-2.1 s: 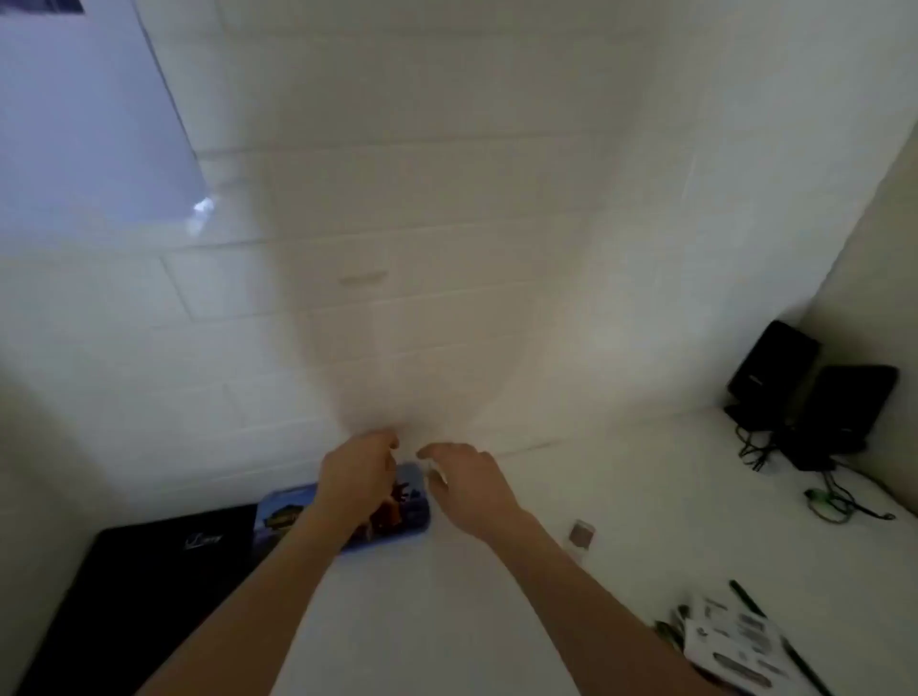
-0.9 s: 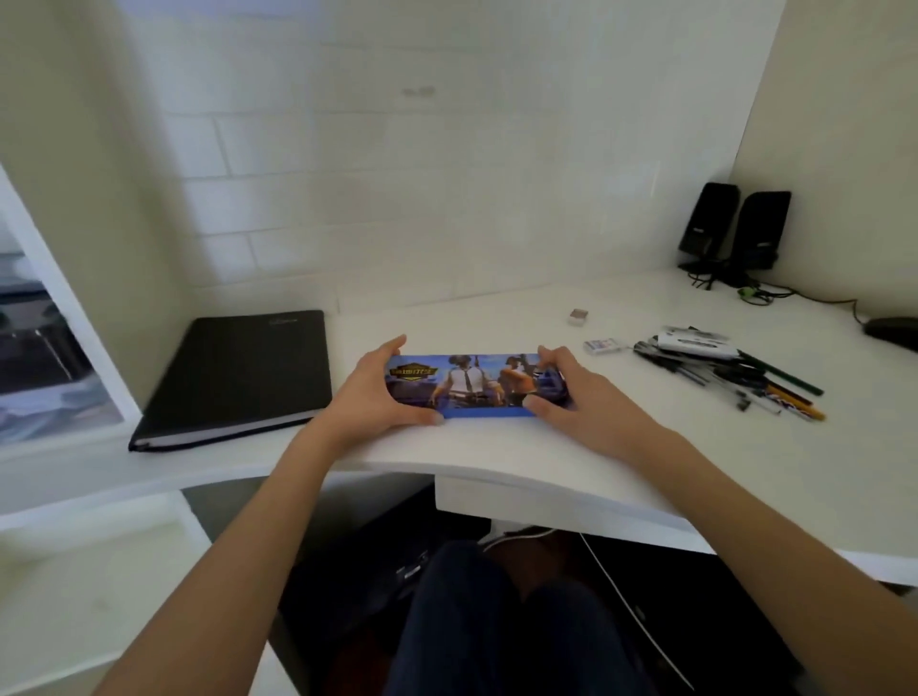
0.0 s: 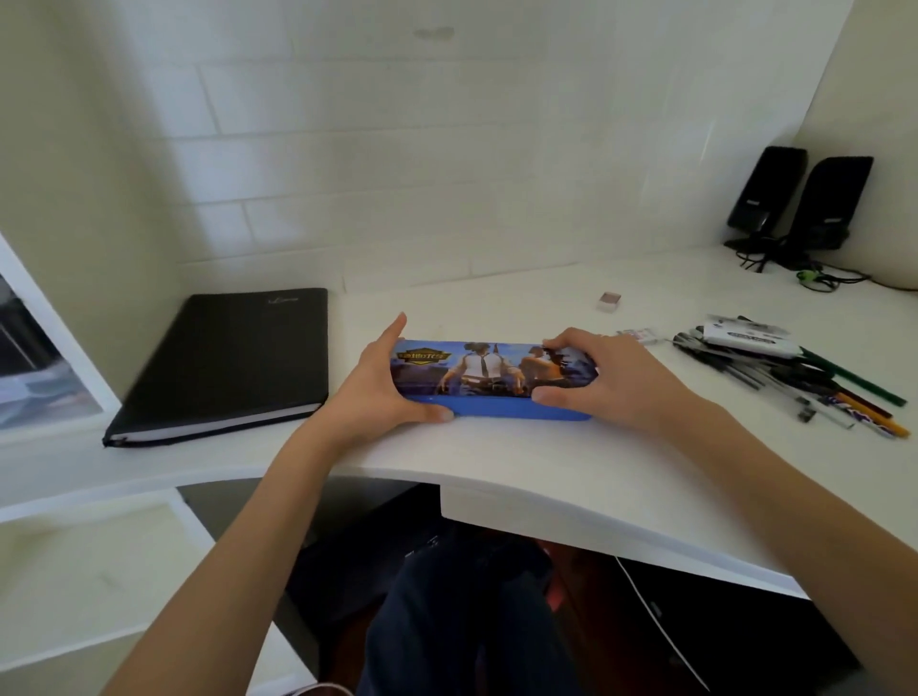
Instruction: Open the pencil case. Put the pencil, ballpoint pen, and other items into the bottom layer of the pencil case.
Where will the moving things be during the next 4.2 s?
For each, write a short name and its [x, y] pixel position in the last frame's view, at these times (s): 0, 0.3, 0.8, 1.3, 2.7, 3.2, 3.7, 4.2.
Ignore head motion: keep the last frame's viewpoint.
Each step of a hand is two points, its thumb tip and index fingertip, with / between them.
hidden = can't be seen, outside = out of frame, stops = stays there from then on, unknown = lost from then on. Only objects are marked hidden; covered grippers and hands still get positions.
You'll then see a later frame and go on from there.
blue tin pencil case: [493, 377] [501, 382] [496, 381] [507, 364] [502, 331] [459, 300] stops
blue inner tray: hidden hidden hidden [507, 387] [503, 346] [522, 353] [563, 372] [598, 380]
left hand: [452, 413]/[411, 315] [455, 417]/[404, 306] [454, 413]/[409, 300] [458, 409]/[410, 309] [481, 384]/[429, 306] [439, 341]/[405, 300] [490, 356]/[507, 326] [569, 372]/[580, 339]
right hand: [535, 393]/[541, 351] [546, 328]/[569, 362] [538, 408]/[514, 355] [587, 303]/[591, 315] [540, 365]/[544, 360] [570, 371]/[573, 369] [594, 345]/[605, 358] [718, 353]/[709, 349]

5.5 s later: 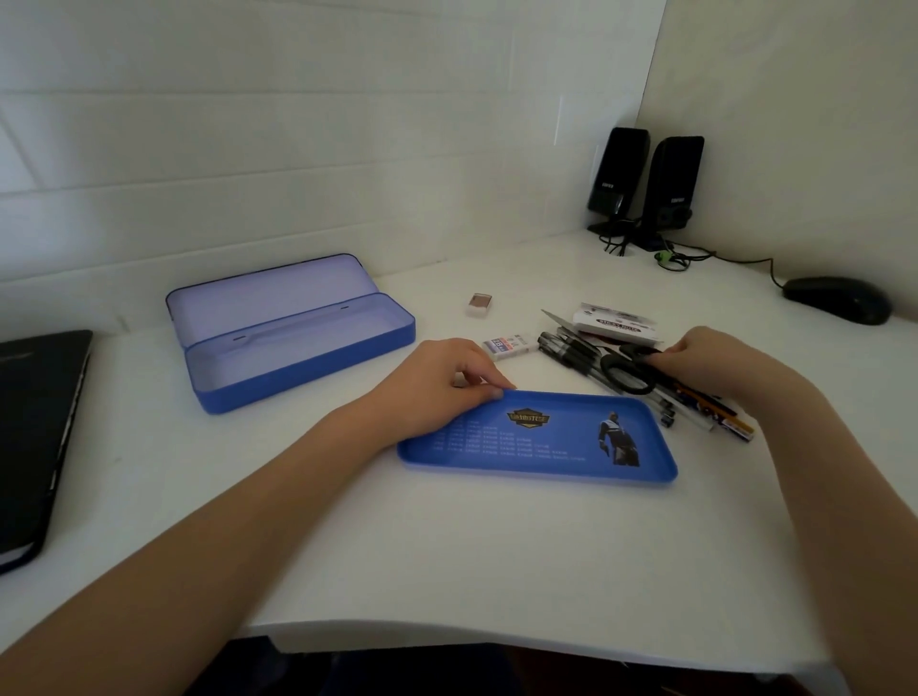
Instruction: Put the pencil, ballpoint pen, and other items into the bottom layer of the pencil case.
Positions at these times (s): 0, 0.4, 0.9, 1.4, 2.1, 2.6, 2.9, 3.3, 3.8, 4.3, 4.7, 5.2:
green pencil: hidden hidden [542, 363] [504, 404] [521, 399] [516, 398] stops
black pencil with white cap: [663, 377] [663, 377] hidden hidden [644, 365] [591, 334] [539, 385] [493, 404] [505, 399] [506, 400] [504, 404] [496, 410]
orange pencil: [686, 395] [686, 395] [686, 395] [686, 395] [686, 395] [686, 395] [686, 395] [686, 395] [686, 395] [627, 374] [625, 365] [538, 392]
black-handled scissors: [610, 359] [586, 367] stops
left hand: [500, 387]/[516, 381] [500, 389]/[515, 384] [469, 367]/[487, 363] [491, 402]/[504, 375] [481, 399]/[500, 375] [475, 400]/[496, 361] [463, 396]/[479, 373] [476, 393]/[494, 370] [467, 401]/[496, 380] [466, 402]/[495, 378] [458, 408]/[493, 375] [457, 416]/[489, 377]
right hand: [637, 353]/[667, 377] [619, 341]/[642, 351] [563, 366]/[546, 359] [514, 404]/[512, 352] [641, 359]/[637, 363] [580, 336]/[581, 336] [544, 384]/[528, 379] [502, 407]/[498, 405] [609, 322]/[613, 318] [602, 342]/[597, 341] [608, 347]/[615, 354] [533, 391]/[535, 390]

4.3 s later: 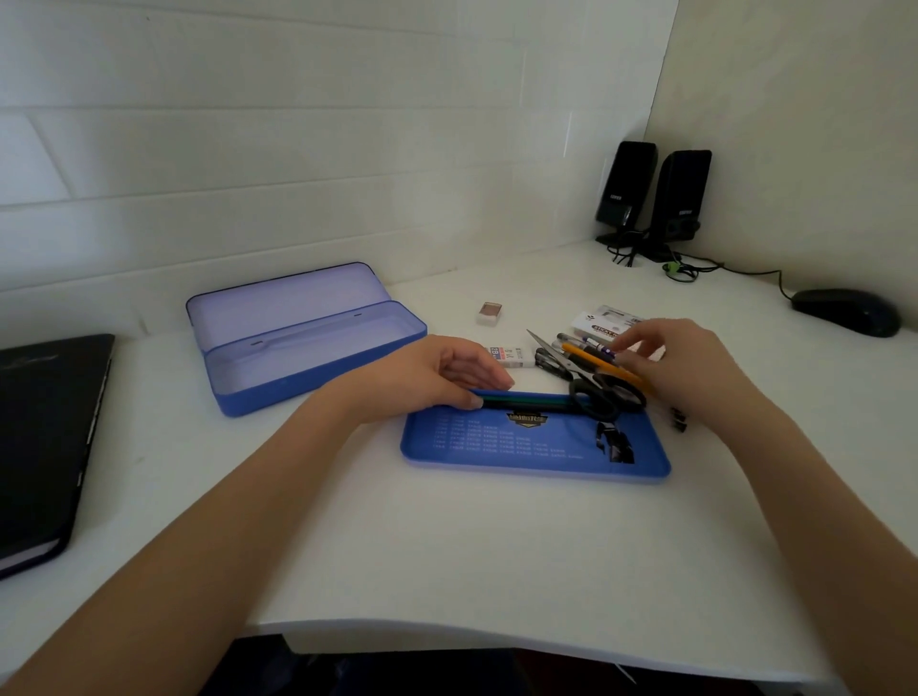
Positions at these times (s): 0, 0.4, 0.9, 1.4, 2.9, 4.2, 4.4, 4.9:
blue inner tray: [535, 435] [535, 438] [537, 446] [534, 455] [530, 455] [523, 490] [522, 491] [514, 444]
black pencil with white cap: [519, 406] [518, 409] [511, 415] [510, 425] [486, 419] stops
orange pencil: [638, 382] [636, 373] [553, 397] [589, 350] [504, 432] [504, 458] [505, 457] [495, 421]
blue patterned pencil: [684, 399] [684, 399] [684, 399] [684, 399] [684, 399] [684, 399] [669, 393] [640, 381]
black-handled scissors: [584, 379] [584, 379] [584, 379] [584, 379] [584, 379] [507, 410] [502, 377] [502, 377]
left hand: [477, 409]/[506, 385] [469, 415]/[504, 383] [468, 423]/[501, 384] [465, 429]/[503, 391] [463, 436]/[509, 399] [457, 455]/[513, 414] [461, 454]/[513, 415] [457, 423]/[495, 405]
right hand: [611, 351]/[606, 350] [618, 356]/[625, 363] [543, 398]/[546, 398] [560, 348]/[541, 351] [672, 344]/[660, 341] [524, 403]/[530, 404] [568, 359]/[560, 357] [630, 359]/[643, 373]

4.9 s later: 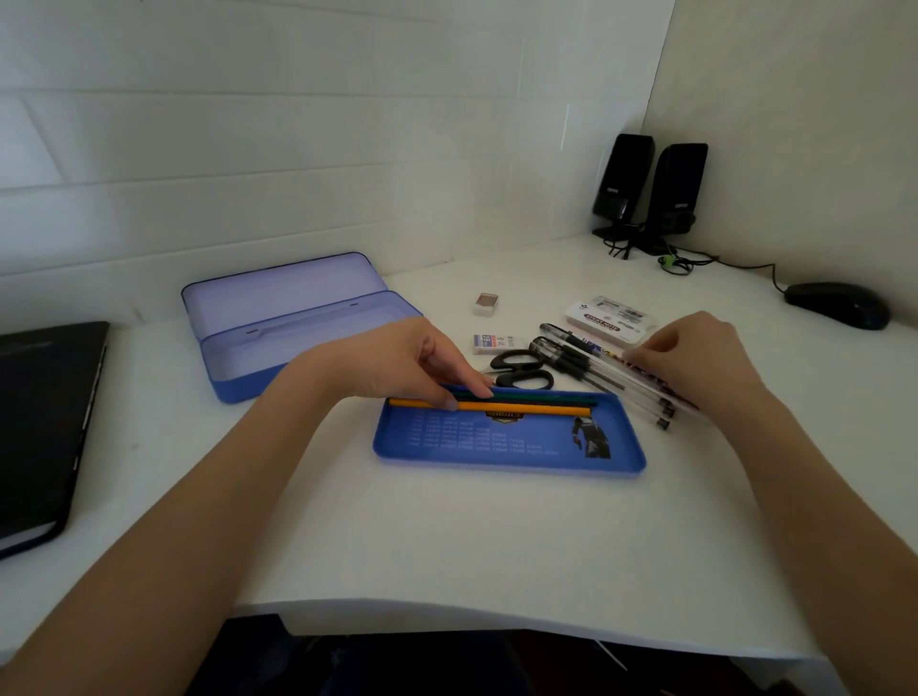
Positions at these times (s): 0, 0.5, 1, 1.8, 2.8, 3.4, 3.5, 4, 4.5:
orange pencil: [491, 408] [489, 401] [473, 401] [477, 402] [469, 404] [469, 404] [469, 404] [469, 404] [510, 411]
blue patterned pencil: [634, 370] [615, 331] [497, 408] [488, 410] [493, 424] [464, 409] [465, 408] [485, 402] [513, 416]
white pencil: [643, 382] hidden hidden [617, 368] [567, 351] [474, 425] [470, 421] [485, 411] [509, 423]
left hand: [453, 410]/[491, 393] [454, 405]/[487, 380] [440, 376]/[467, 364] [441, 407]/[471, 385] [451, 430]/[490, 389] [434, 415]/[481, 386] [437, 410]/[479, 388] [449, 421]/[490, 393] [482, 426]/[517, 409]
right hand: [625, 349]/[637, 363] [605, 327]/[601, 326] [501, 404]/[479, 398] [612, 349]/[612, 349] [559, 351]/[554, 342] [473, 426]/[469, 423] [460, 418]/[460, 417] [488, 382]/[491, 370] [608, 344]/[597, 333]

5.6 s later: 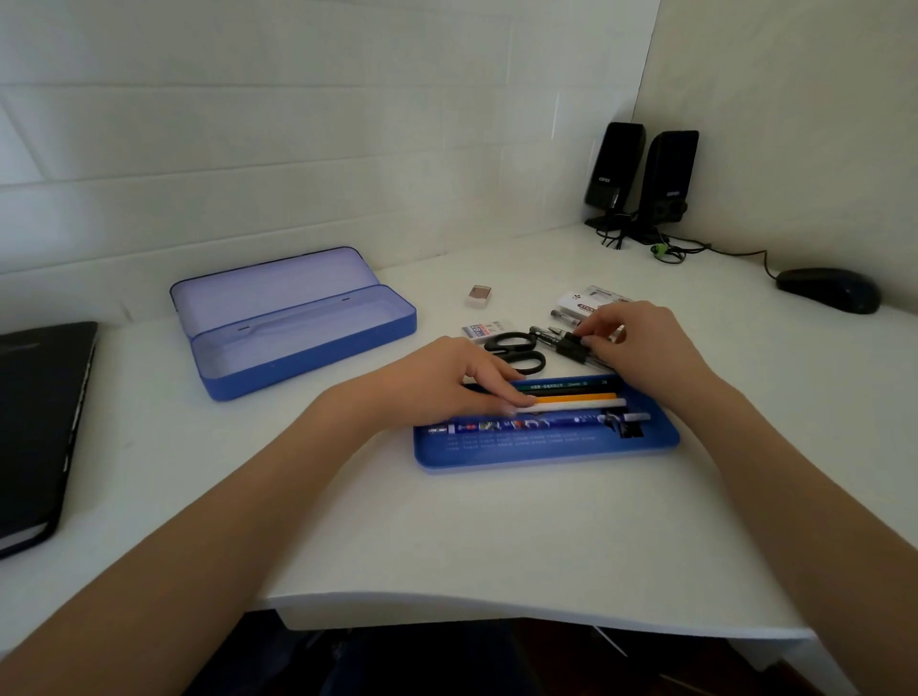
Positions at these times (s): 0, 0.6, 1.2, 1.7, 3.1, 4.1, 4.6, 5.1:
blue inner tray: [545, 423] [547, 425] [546, 424] [538, 421] [535, 420] [524, 421] stops
orange pencil: [528, 400] [527, 400] [526, 400] [523, 398] [521, 399] [486, 403] stops
blue patterned pencil: [536, 423] [541, 454] [539, 451] [524, 422] [524, 412] [498, 415] stops
white pencil: [531, 408] [531, 408] [529, 408] [527, 405] [524, 405] [487, 408] stops
clear pen with black grip: [602, 359] [602, 359] [602, 359] [602, 359] [604, 360] [496, 425] [480, 422] [479, 419]
left hand: [518, 409]/[538, 397] [546, 449]/[573, 409] [530, 448]/[577, 408] [502, 433]/[548, 412] [493, 420]/[523, 397] [462, 406]/[483, 375] [462, 428]/[499, 382] [464, 427]/[503, 381]
right hand: [585, 336]/[571, 330] [594, 336]/[569, 331] [591, 337]/[573, 331] [598, 333]/[587, 322] [600, 343]/[595, 350] [492, 428]/[491, 425] [467, 423]/[463, 420] [614, 334]/[619, 330]

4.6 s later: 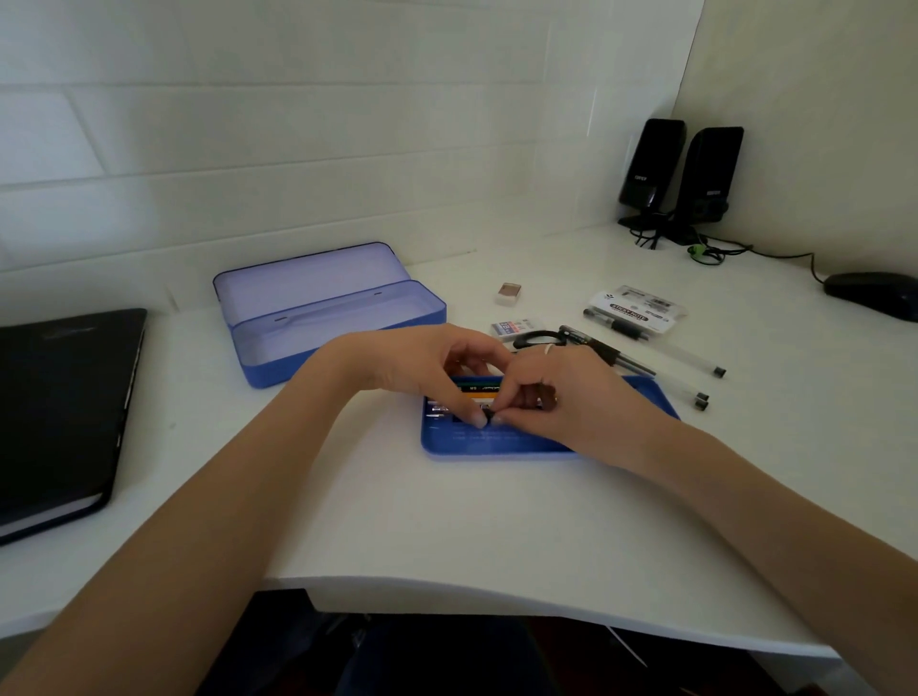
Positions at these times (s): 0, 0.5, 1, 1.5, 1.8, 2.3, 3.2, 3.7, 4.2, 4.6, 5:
clear pen with black grip: [653, 342] [650, 340] [619, 328] [540, 425] [526, 420] [521, 421] [523, 419] [522, 420] [523, 418] [500, 417] hidden
clear pen with black grip: [631, 366] [631, 366] [631, 366] hidden hidden hidden [623, 361] [624, 360] [548, 401] [525, 423] [511, 426]
left hand: [489, 424]/[528, 380] [492, 423]/[532, 379] [492, 391]/[517, 364] [490, 385]/[518, 341] [473, 438]/[530, 386] [475, 434]/[533, 390] [480, 430]/[538, 389] [478, 429]/[537, 388] [470, 430]/[527, 379] [481, 400]/[520, 372] [471, 431]/[522, 387]
right hand: [495, 419]/[492, 415] [647, 336]/[653, 332] [615, 322]/[621, 326] [540, 427]/[549, 422] [529, 424]/[552, 418] [512, 433]/[535, 418] [605, 348]/[607, 334] [610, 350]/[614, 353] [538, 404]/[540, 396] [512, 438]/[508, 415] [495, 435]/[504, 417]

